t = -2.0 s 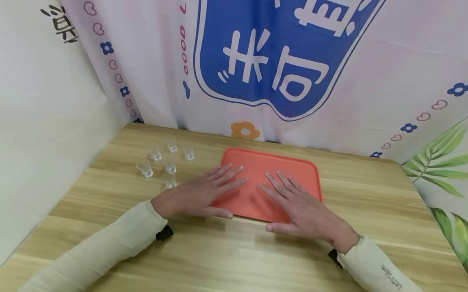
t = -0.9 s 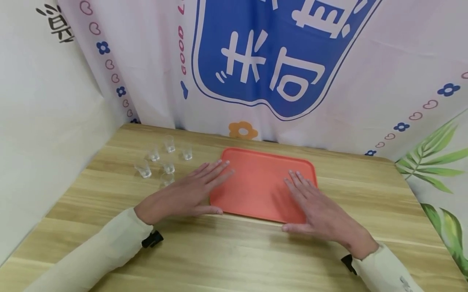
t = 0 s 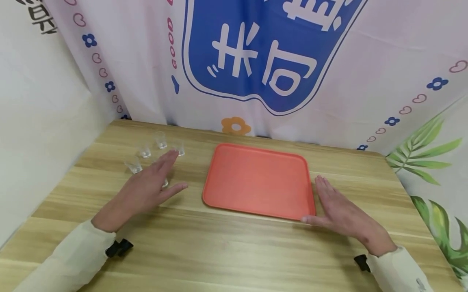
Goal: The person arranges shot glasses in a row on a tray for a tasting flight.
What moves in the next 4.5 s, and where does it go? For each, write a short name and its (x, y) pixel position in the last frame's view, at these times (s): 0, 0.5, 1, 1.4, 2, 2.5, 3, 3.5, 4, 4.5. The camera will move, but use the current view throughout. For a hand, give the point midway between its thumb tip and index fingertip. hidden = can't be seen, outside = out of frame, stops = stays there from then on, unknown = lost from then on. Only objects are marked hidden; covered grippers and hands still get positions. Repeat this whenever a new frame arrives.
clear shot glass: (164, 182) (164, 182) (164, 182) (160, 175) (161, 175) (164, 174) (173, 172) (193, 170) (221, 169) (240, 170)
left hand: (176, 167) (165, 170) (159, 173) (157, 174) (159, 176) (162, 175) (171, 171) (191, 170) (217, 173) (238, 171)

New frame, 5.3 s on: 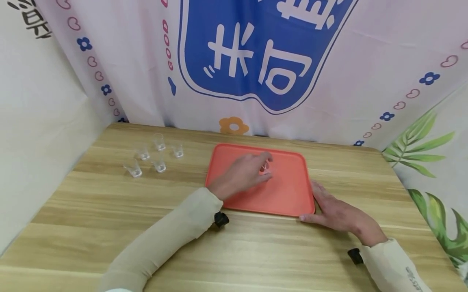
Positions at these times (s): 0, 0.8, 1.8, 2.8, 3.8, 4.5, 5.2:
clear shot glass: (266, 167) (293, 168) (304, 172) (304, 176) stops
left hand: (266, 169) (291, 170) (299, 175) (298, 173) (282, 170) (225, 161) (171, 149)

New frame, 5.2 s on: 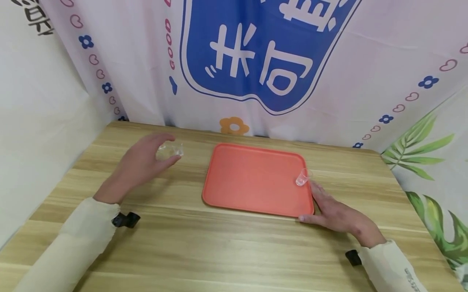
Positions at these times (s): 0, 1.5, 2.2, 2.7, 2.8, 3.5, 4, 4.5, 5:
clear shot glass: (134, 167) (134, 167) (132, 165) (132, 164) (132, 164) (139, 160) (150, 158) (169, 158) (190, 159)
left hand: (171, 148) (132, 159) (132, 162) (130, 164) (131, 164) (138, 160) (148, 160) (167, 160) (188, 163)

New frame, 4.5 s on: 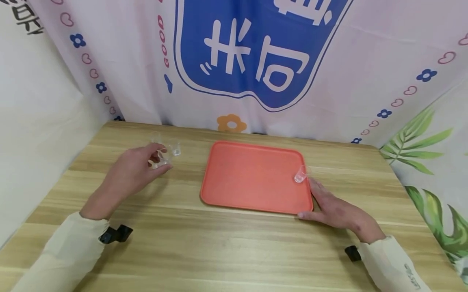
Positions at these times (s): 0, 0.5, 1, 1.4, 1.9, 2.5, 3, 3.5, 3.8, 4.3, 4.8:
clear shot glass: (164, 157) (186, 159) (206, 160) (220, 160) (235, 163) (254, 165) (268, 166) (280, 169) (284, 170) (289, 170) (289, 171)
left hand: (163, 160) (185, 162) (205, 164) (218, 164) (234, 167) (254, 169) (266, 169) (278, 170) (282, 170) (285, 170) (286, 170)

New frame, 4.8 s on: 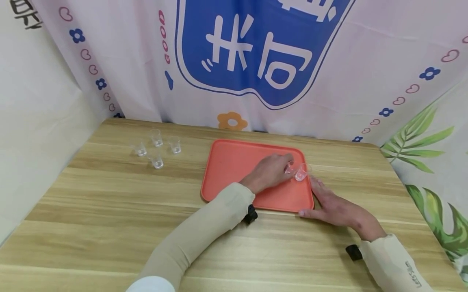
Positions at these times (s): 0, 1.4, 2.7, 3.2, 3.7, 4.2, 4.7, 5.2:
left hand: (287, 169) (268, 169) (205, 161) (179, 156) (162, 156) (155, 155) (150, 156) (151, 159)

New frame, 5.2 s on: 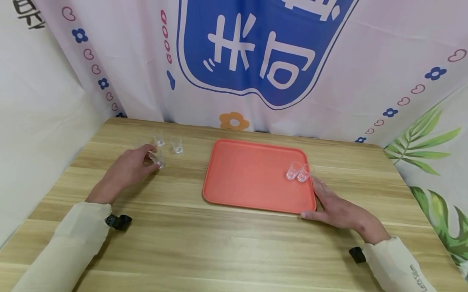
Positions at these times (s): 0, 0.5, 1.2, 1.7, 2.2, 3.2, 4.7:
clear shot glass: (157, 160) (158, 159) (164, 154) (184, 153) (218, 154) (259, 163) (280, 168)
left hand: (152, 159) (155, 160) (161, 157) (183, 156) (215, 155) (258, 165) (276, 167)

